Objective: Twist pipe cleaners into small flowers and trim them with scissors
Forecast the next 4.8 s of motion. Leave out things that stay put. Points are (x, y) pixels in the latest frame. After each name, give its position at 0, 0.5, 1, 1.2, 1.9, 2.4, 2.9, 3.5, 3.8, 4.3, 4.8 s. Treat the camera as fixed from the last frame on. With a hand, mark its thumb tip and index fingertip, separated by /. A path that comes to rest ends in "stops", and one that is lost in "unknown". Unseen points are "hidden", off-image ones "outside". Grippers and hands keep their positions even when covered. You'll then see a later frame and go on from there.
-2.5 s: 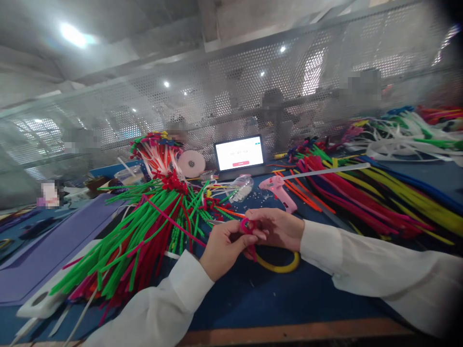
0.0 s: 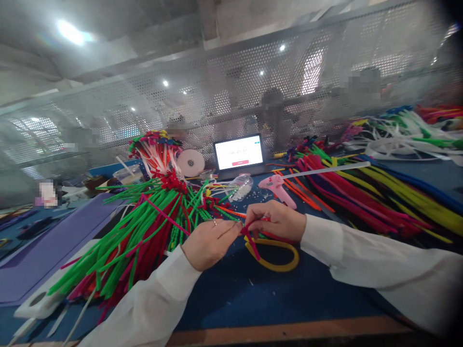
short pink pipe cleaner: (245, 231) (244, 224) (246, 225) (248, 227) (247, 232) (244, 229) (244, 226) (241, 220) (243, 225) (245, 219) (246, 221)
left hand: (231, 237)/(246, 227) (243, 223)/(246, 219) (246, 225)/(247, 234) (248, 230)/(250, 239) (250, 232)/(250, 240) (248, 230)/(247, 240) (246, 228)/(245, 238) (243, 223)/(244, 234) (250, 230)/(252, 238) (247, 227)/(249, 230) (242, 230)/(246, 232)
right hand: (250, 228)/(250, 231) (251, 218)/(250, 219) (252, 234)/(241, 220) (255, 231)/(247, 223) (246, 224)/(249, 227) (245, 224)/(248, 228) (246, 224)/(247, 227) (248, 224)/(249, 226) (246, 222)/(249, 228) (246, 218)/(248, 221) (245, 221)/(247, 225)

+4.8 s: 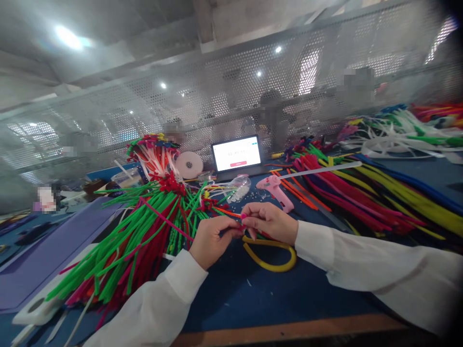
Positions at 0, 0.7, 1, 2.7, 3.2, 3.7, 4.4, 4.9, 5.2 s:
yellow and red handled scissors: (260, 242) (260, 242) (260, 242) hidden (251, 229) (251, 225) (249, 230) (245, 231) (244, 231)
short pink pipe cleaner: (243, 222) (242, 226) (239, 224) (190, 196) (191, 197) (197, 194) hidden hidden hidden
left hand: (239, 231)/(243, 233) (245, 236)/(248, 224) (244, 229)/(242, 226) (196, 199)/(198, 202) (198, 199)/(200, 203) (203, 198)/(204, 193) (156, 193)/(156, 192) (158, 201)/(156, 199) (163, 211)/(165, 210)
right hand: (242, 222)/(245, 226) (247, 228)/(246, 231) (247, 225)/(238, 217) unknown

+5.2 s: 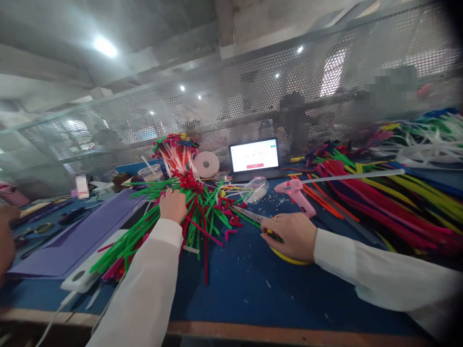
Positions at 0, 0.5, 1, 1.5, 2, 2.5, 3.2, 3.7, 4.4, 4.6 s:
yellow and red handled scissors: (267, 229) (267, 229) (266, 229) (268, 229) (278, 238) stops
long pink pipe cleaner: hidden hidden hidden hidden hidden (251, 215) (270, 225) (260, 218) (266, 221) (267, 224)
left hand: (183, 205)/(184, 204) (178, 197)/(177, 199) (171, 193)/(173, 195) (187, 204)/(184, 205) (213, 194)/(219, 188) (228, 210)/(235, 206) (249, 224)/(259, 211) (253, 221)/(257, 224) (265, 226)/(271, 229) (267, 227)/(272, 232)
right hand: (267, 234)/(268, 233) (266, 235)/(268, 234) (267, 235)/(268, 235) (266, 235)/(268, 235) (266, 216)/(263, 215) (264, 219)/(271, 230) (266, 217)/(271, 225) (267, 209)/(271, 216) (268, 209)/(269, 221) (266, 212)/(275, 224)

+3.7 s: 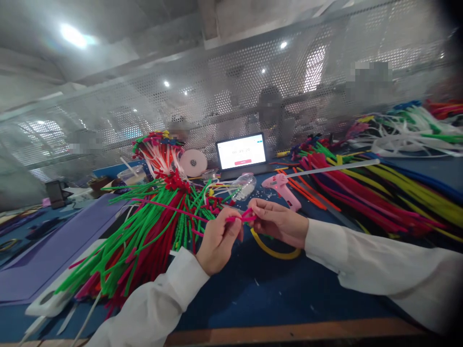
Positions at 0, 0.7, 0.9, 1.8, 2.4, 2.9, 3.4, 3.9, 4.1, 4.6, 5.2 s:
long pink pipe cleaner: (245, 218) (252, 220) (253, 223) (252, 219) (253, 222) (252, 226) (251, 226) (250, 221) (251, 218) (253, 221) (248, 236)
left hand: (238, 222)/(243, 224) (251, 225)/(258, 227) (252, 226)/(258, 230) (248, 223)/(253, 232) (255, 227)/(261, 234) (249, 224)/(258, 233) (258, 231)/(262, 234) (252, 227)/(259, 232) (248, 223)/(253, 233) (250, 228)/(254, 237) (247, 237)/(246, 245)
right hand: (252, 208)/(257, 214) (253, 208)/(254, 220) (251, 211)/(260, 222) (255, 208)/(264, 218) (252, 210)/(255, 225) (251, 215)/(260, 224) (250, 213)/(259, 224) (253, 210)/(251, 223) (255, 201)/(252, 211) (253, 202)/(256, 224) (248, 229)/(255, 237)

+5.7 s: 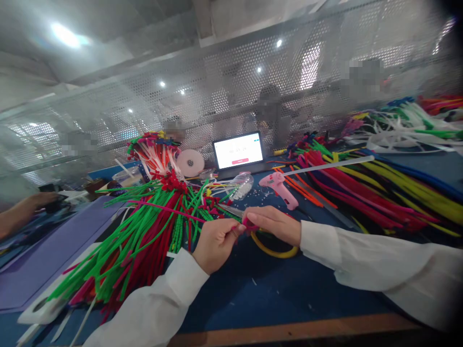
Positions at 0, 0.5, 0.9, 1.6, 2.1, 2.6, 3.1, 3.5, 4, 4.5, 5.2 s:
long pink pipe cleaner: (247, 224) (242, 235) (246, 227) (248, 225) (248, 221) (247, 222) (250, 221) (245, 221) (249, 230) (247, 227) (249, 234)
left hand: (244, 228)/(244, 241) (243, 221)/(247, 249) (244, 227)/(245, 248) (244, 226)/(249, 246) (243, 232)/(243, 240) (242, 234)/(241, 232) (244, 231)/(244, 242) (242, 222)/(254, 246) (259, 237)/(261, 237) (257, 233)/(261, 237) (261, 238)/(263, 240)
right hand: (248, 221)/(247, 230) (252, 233)/(250, 236) (249, 230)/(247, 236) (252, 223)/(250, 225) (249, 223)/(248, 229) (245, 222)/(247, 227) (248, 226)/(249, 226) (254, 203)/(255, 205) (245, 220)/(249, 228) (248, 214)/(254, 227) (250, 232)/(256, 226)

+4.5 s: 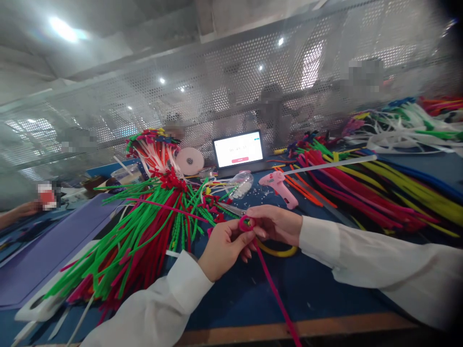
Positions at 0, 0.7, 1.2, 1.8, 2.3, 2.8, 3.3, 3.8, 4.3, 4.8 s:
long pink pipe cleaner: (247, 226) (248, 232) (244, 227) (245, 225) (244, 226) (244, 225) (241, 224) (241, 216) (247, 224) (244, 221)
left hand: (256, 231)/(260, 236) (261, 236)/(263, 239) (248, 229)/(247, 233) (242, 230)/(244, 221) (236, 228)/(241, 224) (237, 225)/(242, 219) (240, 222)/(242, 225) (243, 221)/(246, 225) (248, 229)/(247, 237) (246, 228)/(246, 237)
right hand: (248, 212)/(253, 226) (249, 231)/(256, 224) (250, 225)/(247, 223) (250, 220)/(249, 221) (248, 223)/(247, 223) (251, 222)/(247, 222) (247, 224)/(247, 223) (248, 219)/(248, 214) (257, 232)/(238, 218) (248, 216)/(244, 217)

